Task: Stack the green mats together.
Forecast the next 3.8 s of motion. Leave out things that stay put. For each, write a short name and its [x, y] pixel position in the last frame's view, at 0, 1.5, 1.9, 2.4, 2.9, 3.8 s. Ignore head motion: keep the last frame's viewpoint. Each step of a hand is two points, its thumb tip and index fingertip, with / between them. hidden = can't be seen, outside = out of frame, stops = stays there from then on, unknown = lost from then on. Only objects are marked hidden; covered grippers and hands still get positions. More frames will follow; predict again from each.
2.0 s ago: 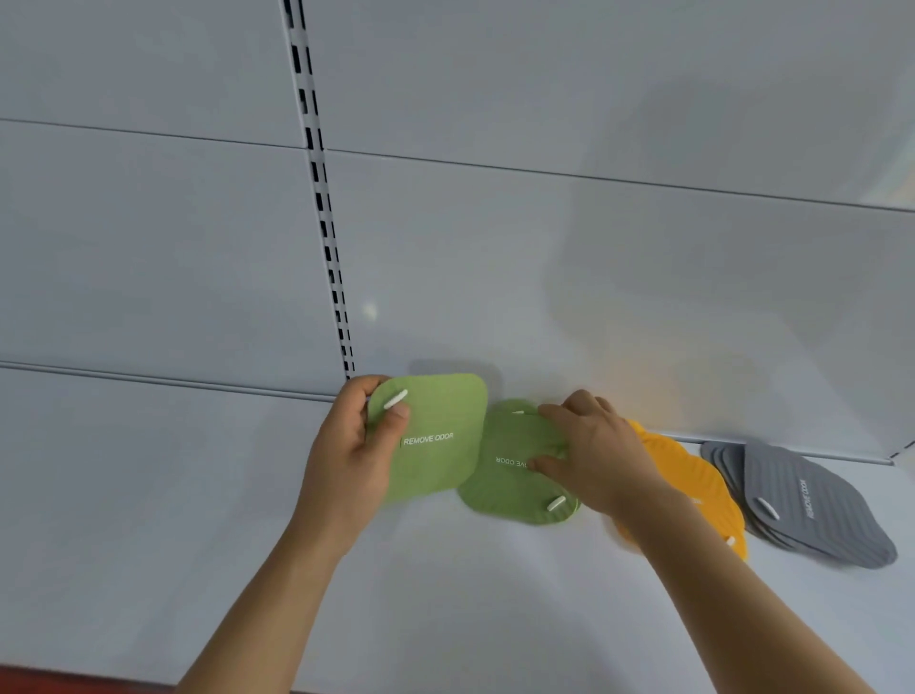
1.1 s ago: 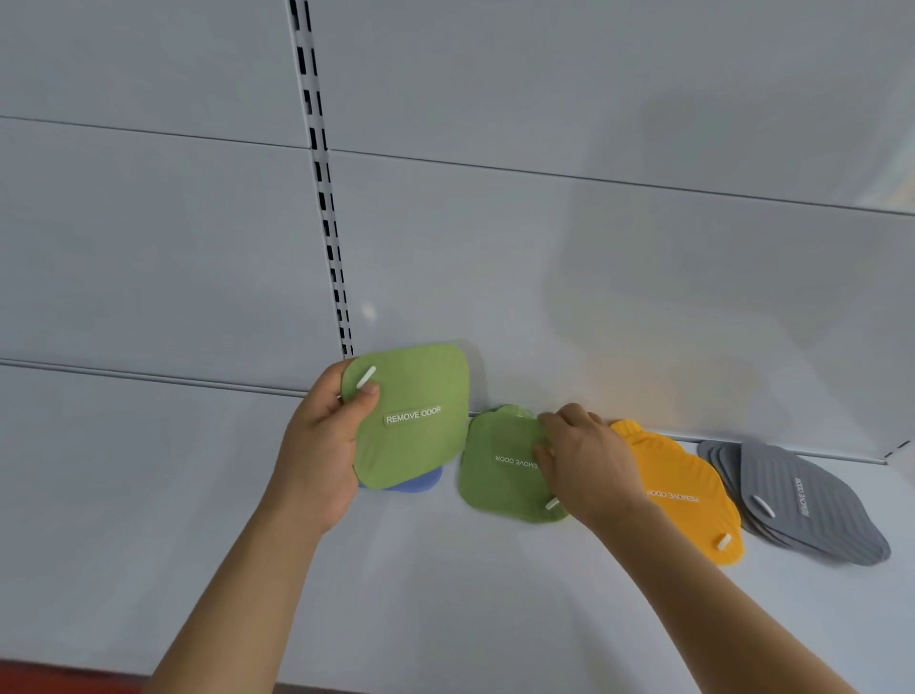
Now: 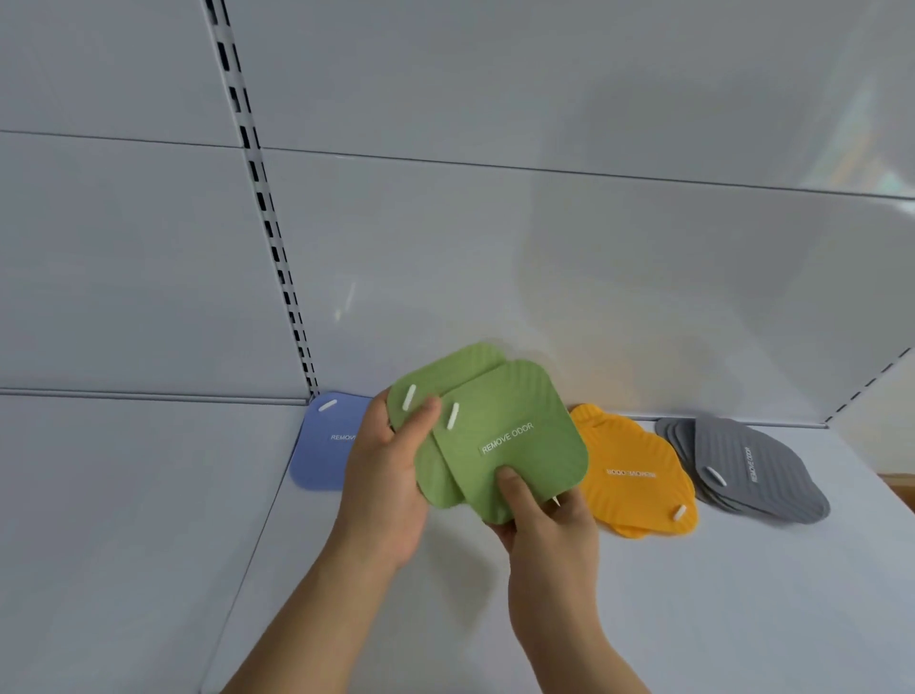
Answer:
stack of green mats: [436, 408] [465, 483] [397, 473] [380, 475] [389, 478] [425, 493]
green mat: hidden hidden [494, 452] [491, 452] [499, 453] [451, 508]
left hand: [436, 406]/[436, 388] [435, 444]/[447, 430] [363, 440]/[378, 423] [344, 447]/[360, 428] [358, 449]/[372, 431] [402, 459]/[430, 442]
right hand: [505, 479]/[519, 458] [516, 458]/[517, 449] [505, 446]/[517, 419] [482, 474]/[498, 412] [486, 448]/[486, 390] [447, 466]/[435, 446]

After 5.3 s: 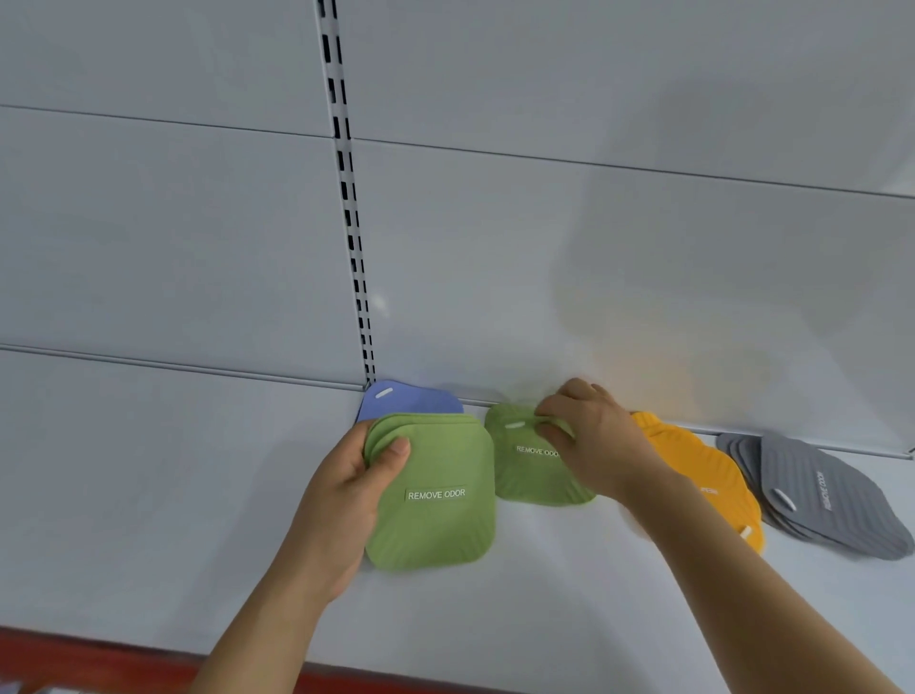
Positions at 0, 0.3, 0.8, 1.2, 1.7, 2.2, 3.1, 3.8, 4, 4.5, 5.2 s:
stack of green mats: [433, 491] [436, 475] [484, 480] [467, 485] [446, 484] [451, 474] [485, 462] [525, 476] [521, 484] [528, 500] [531, 507]
green mat: [539, 454] [593, 448] [491, 498] hidden hidden hidden hidden hidden hidden hidden hidden
green mat: hidden [536, 452] [536, 452] [536, 452] [536, 452] [540, 446] [519, 493] [553, 490] [563, 512] [537, 521] hidden
left hand: [400, 443]/[414, 437] [403, 424]/[423, 417] [445, 423]/[484, 428] [455, 447]/[453, 422] [429, 449]/[428, 426] [432, 441]/[435, 416] [479, 440]/[479, 421] [510, 458]/[515, 432] [499, 461]/[509, 444] [494, 450]/[526, 448] [523, 514]/[506, 463]
right hand: [539, 436]/[535, 420] [616, 412]/[597, 409] [500, 458]/[510, 447] [563, 417]/[567, 403] [543, 460]/[560, 403] [585, 464]/[578, 457] [529, 477]/[539, 428] [585, 448]/[567, 440] [588, 458]/[566, 458] [531, 480]/[538, 471] [560, 507]/[564, 487]

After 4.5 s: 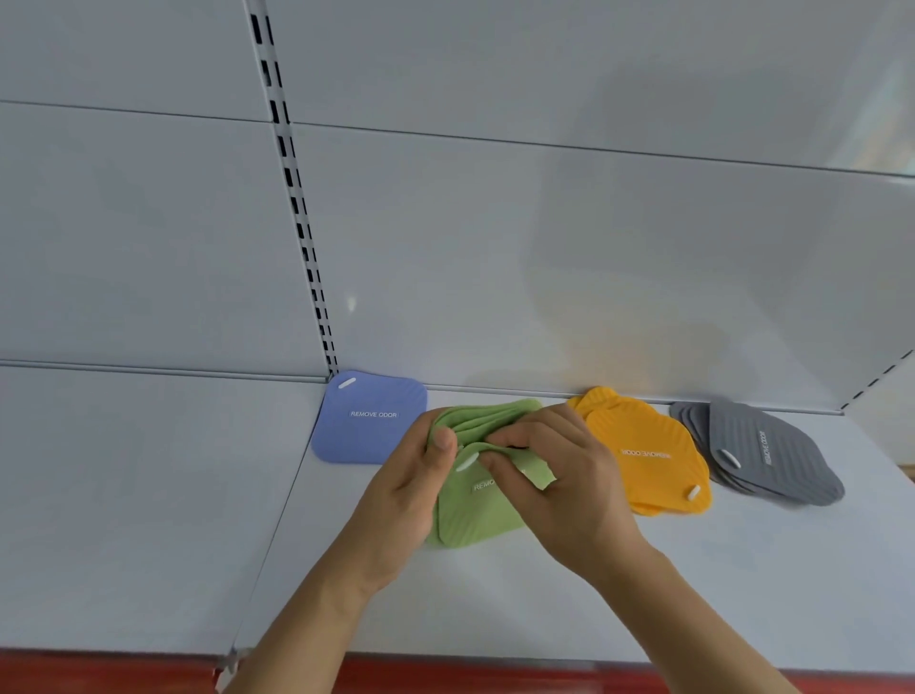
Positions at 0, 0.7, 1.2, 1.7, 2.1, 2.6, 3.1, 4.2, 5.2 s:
stack of green mats: [488, 474] [492, 481] [503, 461] [503, 458] [509, 445] [510, 441] [514, 441] [494, 424] [492, 421]
left hand: [451, 427]/[484, 425] [482, 487]/[466, 441] [464, 472]/[469, 452] [469, 467]/[467, 442] [463, 454]/[475, 428] [485, 443]/[478, 432] [473, 451]/[481, 428] [449, 418]/[445, 392] [477, 469]/[465, 451]
right hand: [491, 455]/[497, 446] [520, 479]/[524, 460] [520, 487]/[529, 450] [521, 485]/[535, 451] [535, 487]/[544, 443] [535, 491]/[539, 448] [542, 488]/[546, 452] [530, 433]/[536, 397] [514, 469]/[537, 451]

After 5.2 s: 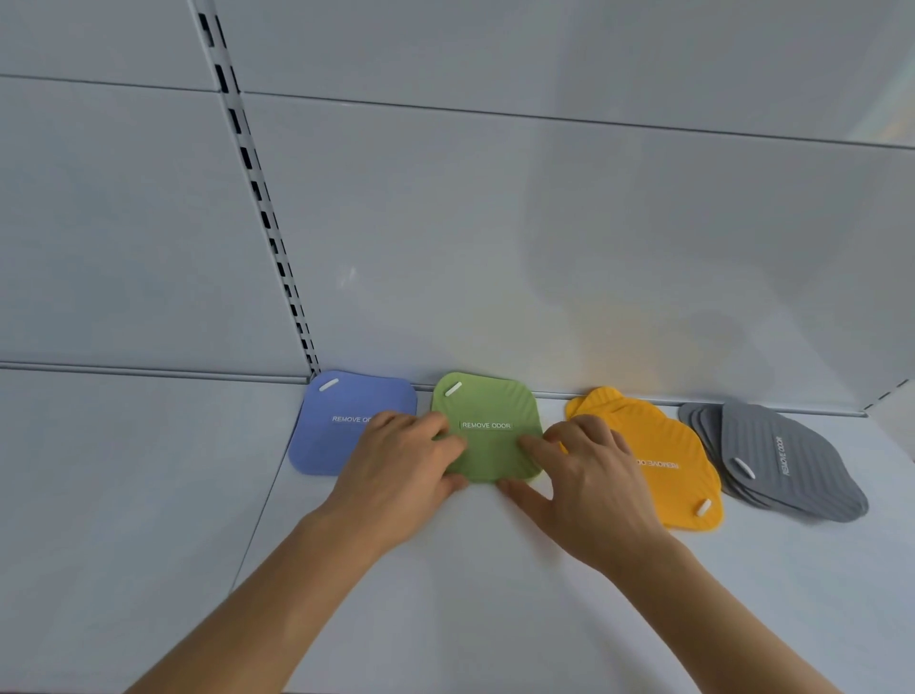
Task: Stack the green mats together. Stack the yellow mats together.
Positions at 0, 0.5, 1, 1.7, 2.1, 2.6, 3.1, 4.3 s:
stack of yellow mats: [655, 464] [655, 464] [655, 464] [655, 464] [658, 459] [680, 482] [578, 493] [634, 453]
left hand: [469, 480]/[456, 459] [461, 478]/[452, 463] [457, 477]/[457, 470] [650, 517]/[632, 510] [643, 496]/[627, 469] [647, 460]/[651, 455] [544, 473]/[564, 450] [568, 409]/[583, 398]
right hand: [508, 480]/[534, 458] [507, 477]/[539, 463] [510, 481]/[528, 449] [672, 500]/[713, 509] [698, 492]/[726, 494] [731, 421]/[722, 392] [630, 463]/[646, 413] [677, 476]/[680, 457]

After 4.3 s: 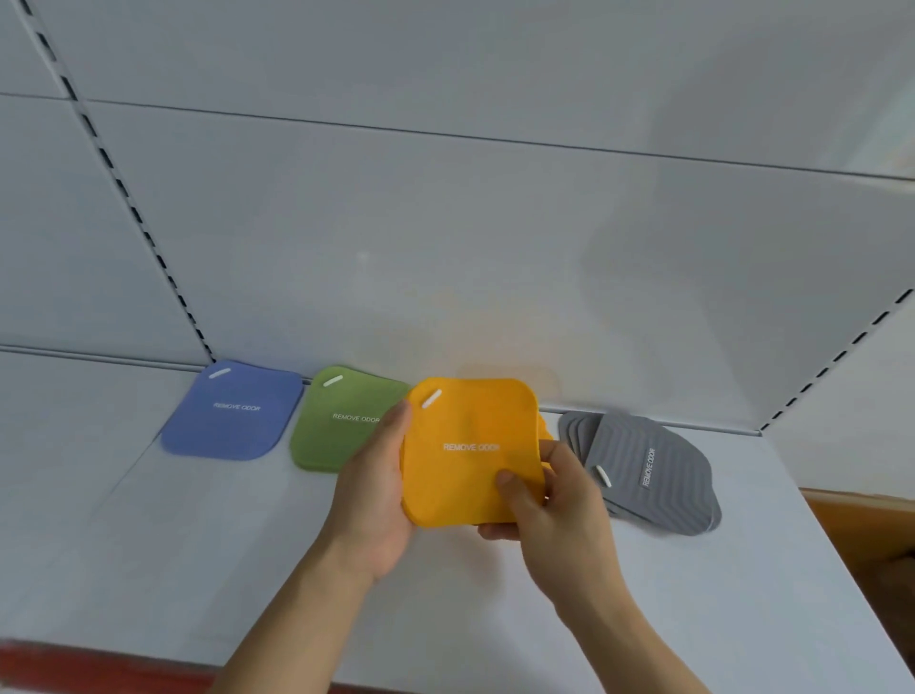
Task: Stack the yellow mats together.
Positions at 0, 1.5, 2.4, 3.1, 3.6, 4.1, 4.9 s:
stack of yellow mats: [470, 451] [435, 434] [444, 459] [399, 448] [394, 439] [449, 477] [420, 472]
yellow mat: hidden hidden [517, 447] [498, 449] [518, 414] [468, 490] hidden
left hand: [408, 403]/[441, 396] [404, 393]/[423, 377] [407, 413]/[423, 393] [359, 403]/[370, 387] [350, 394]/[357, 373] [424, 433]/[454, 415] [386, 420]/[402, 402]
right hand: [509, 476]/[510, 457] [532, 411]/[517, 400] [528, 418]/[528, 392] [495, 458]/[549, 427] [553, 409]/[558, 408] [464, 440]/[455, 420] [534, 413]/[554, 399]

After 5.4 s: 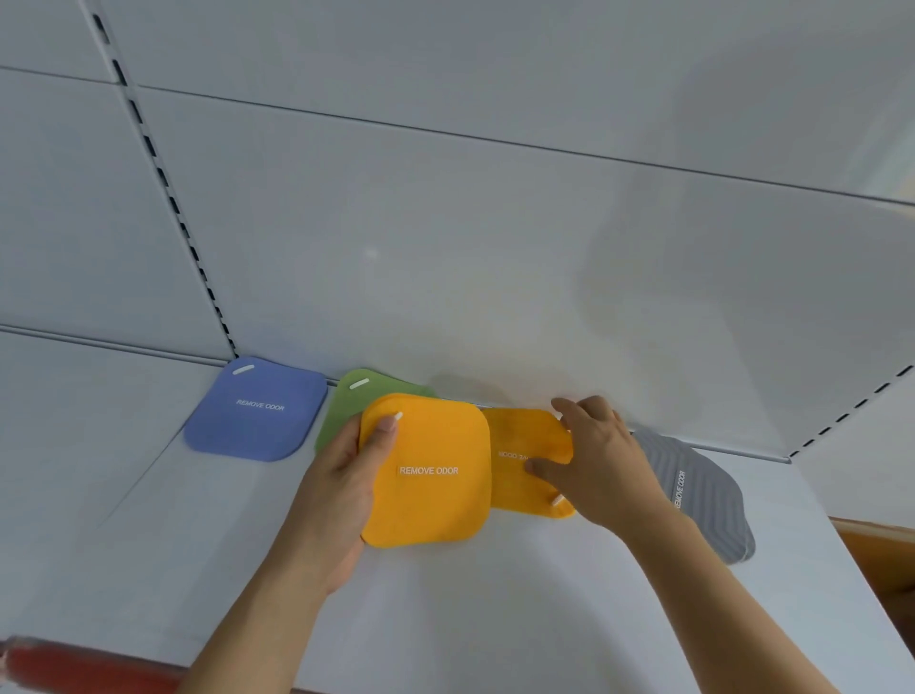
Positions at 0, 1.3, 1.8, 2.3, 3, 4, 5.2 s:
stack of yellow mats: [426, 471] [474, 489] [489, 489] [503, 505] [510, 493] [521, 485] [508, 450]
yellow mat: [523, 459] [521, 509] [521, 514] hidden hidden hidden hidden
left hand: [388, 415]/[398, 398] [464, 440]/[489, 429] [449, 437]/[482, 430] [488, 463]/[492, 442] [478, 508]/[490, 479] [475, 501]/[478, 479] [498, 464]/[467, 444]
right hand: [524, 465]/[552, 405] [492, 473]/[513, 427] [522, 444]/[517, 437] [516, 464]/[540, 415] [549, 518]/[545, 500] [554, 537]/[555, 508] [544, 483]/[559, 488]

